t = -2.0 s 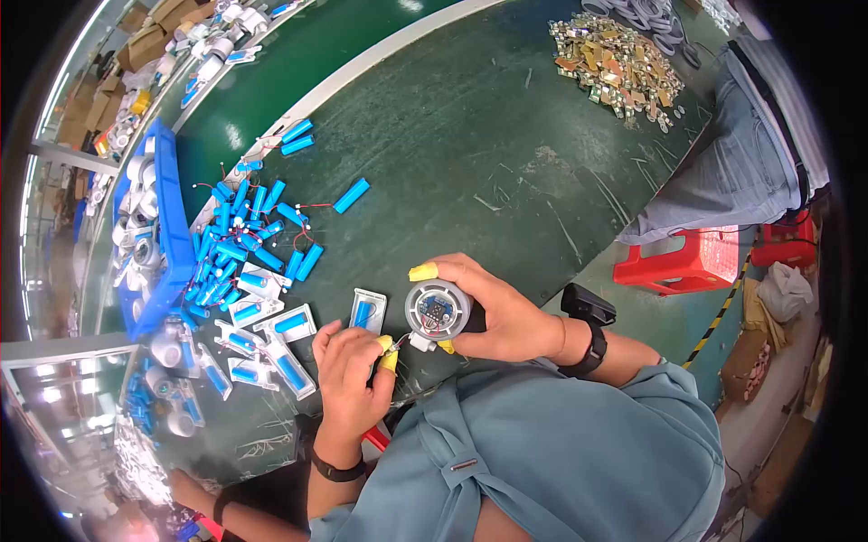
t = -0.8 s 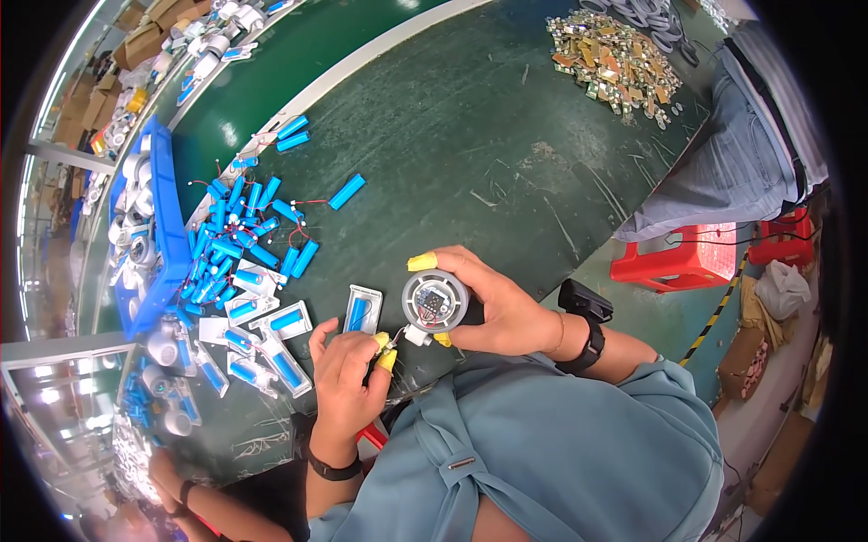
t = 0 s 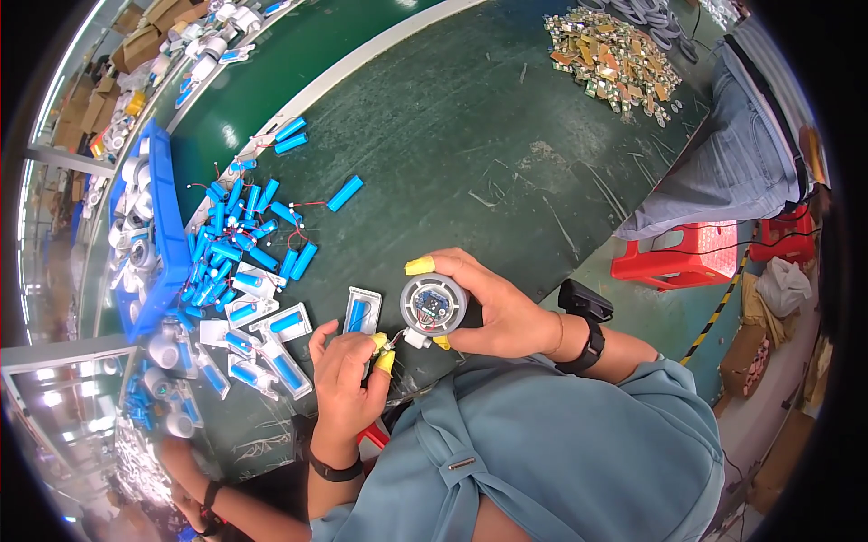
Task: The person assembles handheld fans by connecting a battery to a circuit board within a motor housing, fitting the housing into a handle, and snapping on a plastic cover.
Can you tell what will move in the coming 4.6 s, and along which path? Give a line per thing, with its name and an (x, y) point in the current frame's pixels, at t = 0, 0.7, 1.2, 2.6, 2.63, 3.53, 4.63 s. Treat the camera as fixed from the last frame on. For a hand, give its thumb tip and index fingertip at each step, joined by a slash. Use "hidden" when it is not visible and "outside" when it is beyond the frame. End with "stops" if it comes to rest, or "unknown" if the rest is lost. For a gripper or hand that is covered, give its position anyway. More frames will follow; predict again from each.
round white fan motor housing: (433, 305) (433, 307) (437, 306) (439, 304) (439, 304) (304, 422) hidden
white fan handle shell with blue battery: (361, 312) (361, 312) (361, 312) (361, 312) (361, 312) (252, 391) hidden

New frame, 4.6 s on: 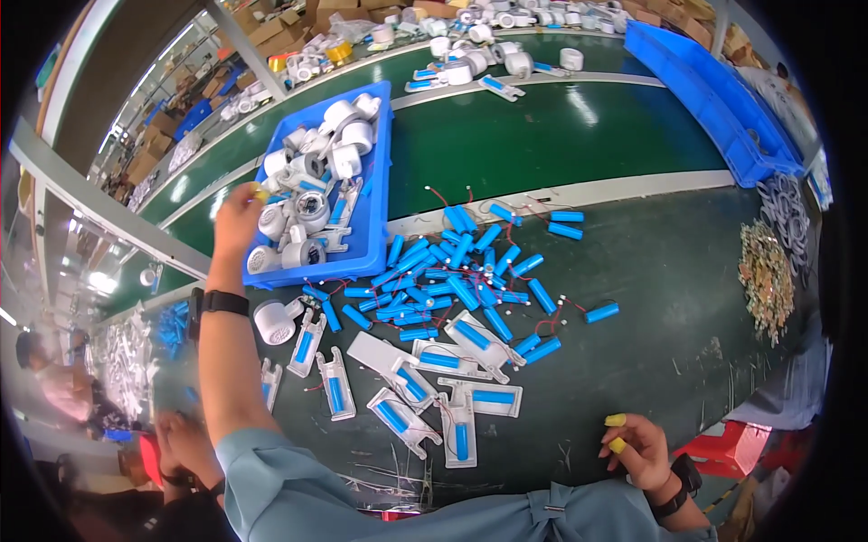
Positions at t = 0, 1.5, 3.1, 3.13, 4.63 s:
round white fan motor housing: hidden (548, 393) (620, 428) (621, 428) (620, 448)
white fan handle shell with blue battery: hidden (531, 459) (548, 452) (547, 452) (547, 482)
left hand: (253, 203)/(249, 190) (528, 430)/(511, 349) (546, 470)/(547, 432) (546, 469)/(545, 431) (544, 489)/(555, 475)
right hand: (615, 446)/(611, 424) (606, 447)/(601, 399) (612, 459)/(630, 396) (612, 460)/(630, 396) (606, 474)/(637, 413)

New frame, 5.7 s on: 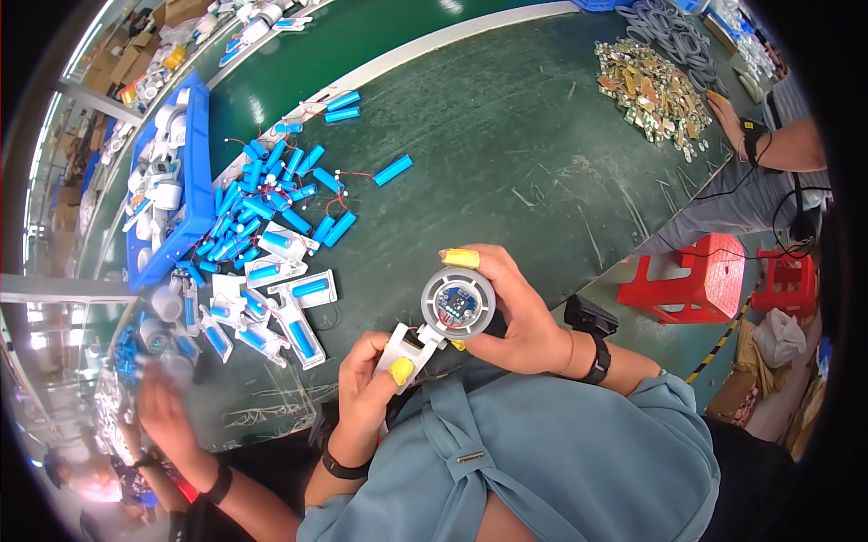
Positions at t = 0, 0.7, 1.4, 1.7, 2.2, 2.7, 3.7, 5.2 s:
round white fan motor housing: (457, 304) (453, 307) (454, 309) (455, 310) (455, 311) (437, 332) (96, 249) hidden
white fan handle shell with blue battery: (403, 359) (398, 360) (399, 360) (398, 359) (400, 361) (405, 392) (115, 277) hidden
left hand: (402, 363)/(402, 350) (395, 363)/(395, 352) (396, 364)/(396, 355) (396, 362)/(397, 352) (398, 364)/(398, 351) (401, 359)/(418, 320) (82, 283)/(93, 258) (134, 152)/(136, 154)

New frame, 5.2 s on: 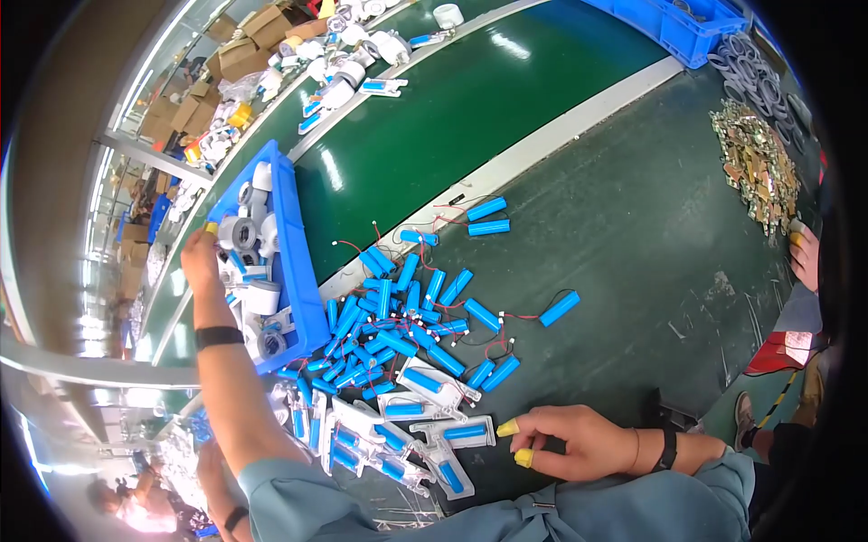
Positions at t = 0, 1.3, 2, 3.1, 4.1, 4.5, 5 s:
round white fan motor housing: hidden (591, 423) (554, 436) (591, 406) stops
left hand: (217, 225)/(218, 226) (525, 486)/(526, 458) (547, 482)/(550, 458) (540, 473)/(546, 451) (542, 468)/(545, 446) (530, 467)/(535, 447) (530, 465)/(536, 445)
right hand: (527, 460)/(512, 435) (589, 464)/(597, 389) (563, 471)/(591, 416) (587, 432)/(600, 373) (586, 426)/(608, 371) (578, 434)/(602, 378) (579, 432)/(604, 378)

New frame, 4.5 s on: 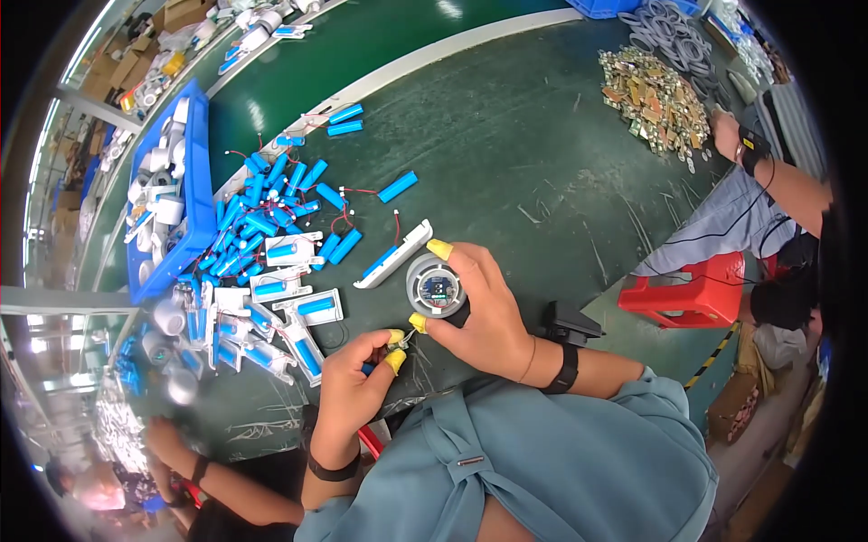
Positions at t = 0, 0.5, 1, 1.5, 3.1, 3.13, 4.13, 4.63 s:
blue cylindrical battery: (368, 369) (369, 367) (367, 367) (366, 368) (366, 368) (366, 368) (366, 368) (280, 401)
left hand: (393, 360)/(394, 336) (393, 357)/(395, 334) (390, 360)/(393, 335) (389, 360)/(392, 336) (388, 358)/(392, 334) (388, 358)/(392, 334) (389, 359)/(393, 335) (406, 354)/(417, 328)

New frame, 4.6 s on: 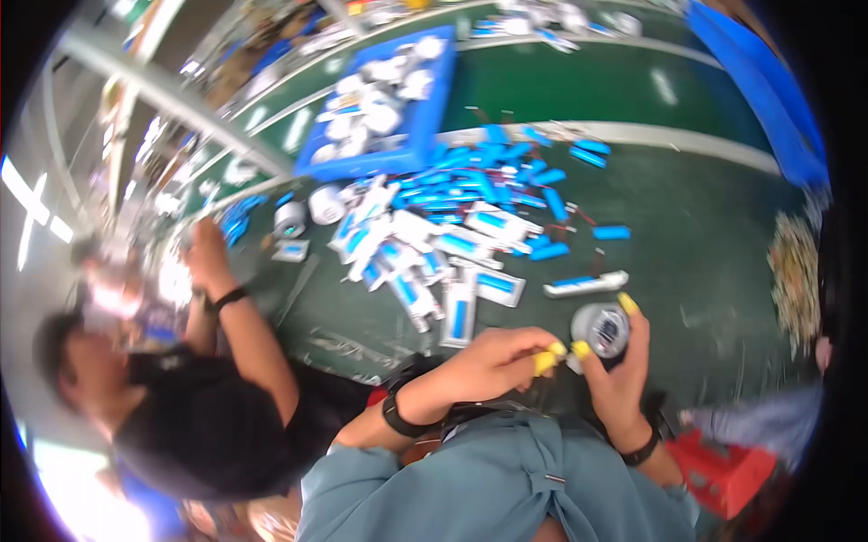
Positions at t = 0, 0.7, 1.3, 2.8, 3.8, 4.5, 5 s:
round white fan motor housing: (599, 331) (285, 256) (255, 268) (255, 268) hidden hidden hidden
blue cylindrical battery: (389, 338) (269, 304) (285, 323) hidden hidden hidden hidden
white fan handle shell with blue battery: (586, 285) (586, 285) (586, 285) (586, 285) (586, 285) (567, 260) (597, 266)
round white fan motor housing: hidden hidden hidden (368, 106) (293, 95) (346, 115) (363, 114)
left hand: (538, 364)/(559, 348) (245, 257)/(255, 249) (268, 291)/(270, 287) (391, 130)/(368, 107) (257, 101)/(286, 85) (344, 103)/(347, 109) (384, 172)/(381, 155)
right hand: (585, 349)/(619, 299) (585, 346)/(597, 305) (586, 347)/(590, 310) (592, 353)/(593, 330) (574, 364)/(576, 341) (564, 319)/(559, 274) (627, 274)/(614, 251)

